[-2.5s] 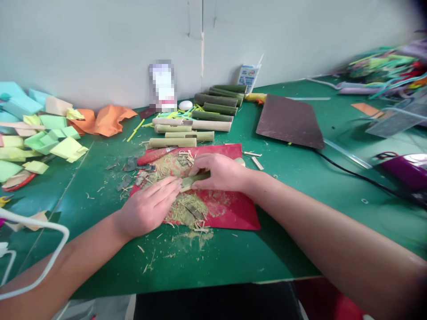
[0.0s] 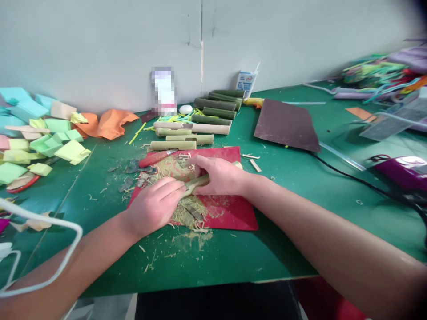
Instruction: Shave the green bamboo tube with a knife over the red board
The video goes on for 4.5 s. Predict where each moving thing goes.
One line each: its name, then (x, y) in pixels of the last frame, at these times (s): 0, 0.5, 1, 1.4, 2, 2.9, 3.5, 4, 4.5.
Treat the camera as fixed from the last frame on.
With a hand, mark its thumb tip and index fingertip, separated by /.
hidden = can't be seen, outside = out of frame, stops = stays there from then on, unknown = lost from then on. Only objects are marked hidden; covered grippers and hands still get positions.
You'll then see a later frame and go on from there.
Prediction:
left hand: (181, 196)/(191, 191) (180, 196)/(190, 191) (185, 193)/(193, 189) (180, 196)/(190, 190) (188, 194)/(195, 192) (185, 187)/(187, 186) (161, 129)/(161, 125) (140, 123)/(141, 119) (153, 122)/(148, 112)
right hand: (196, 190)/(187, 166) (196, 190)/(184, 165) (196, 190)/(184, 164) (199, 191)/(184, 163) (199, 190)/(186, 162) (199, 191)/(185, 163) (193, 194)/(185, 172) (191, 191)/(184, 177) (191, 186)/(186, 172)

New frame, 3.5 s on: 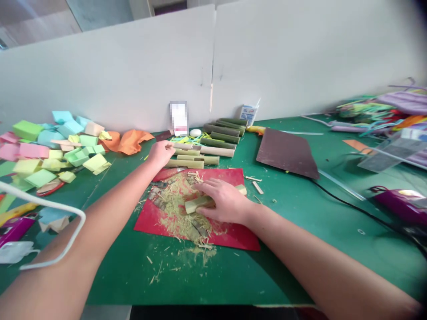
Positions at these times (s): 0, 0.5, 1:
left hand: (173, 149)/(173, 145) (156, 143)/(156, 139) (166, 142)/(162, 133)

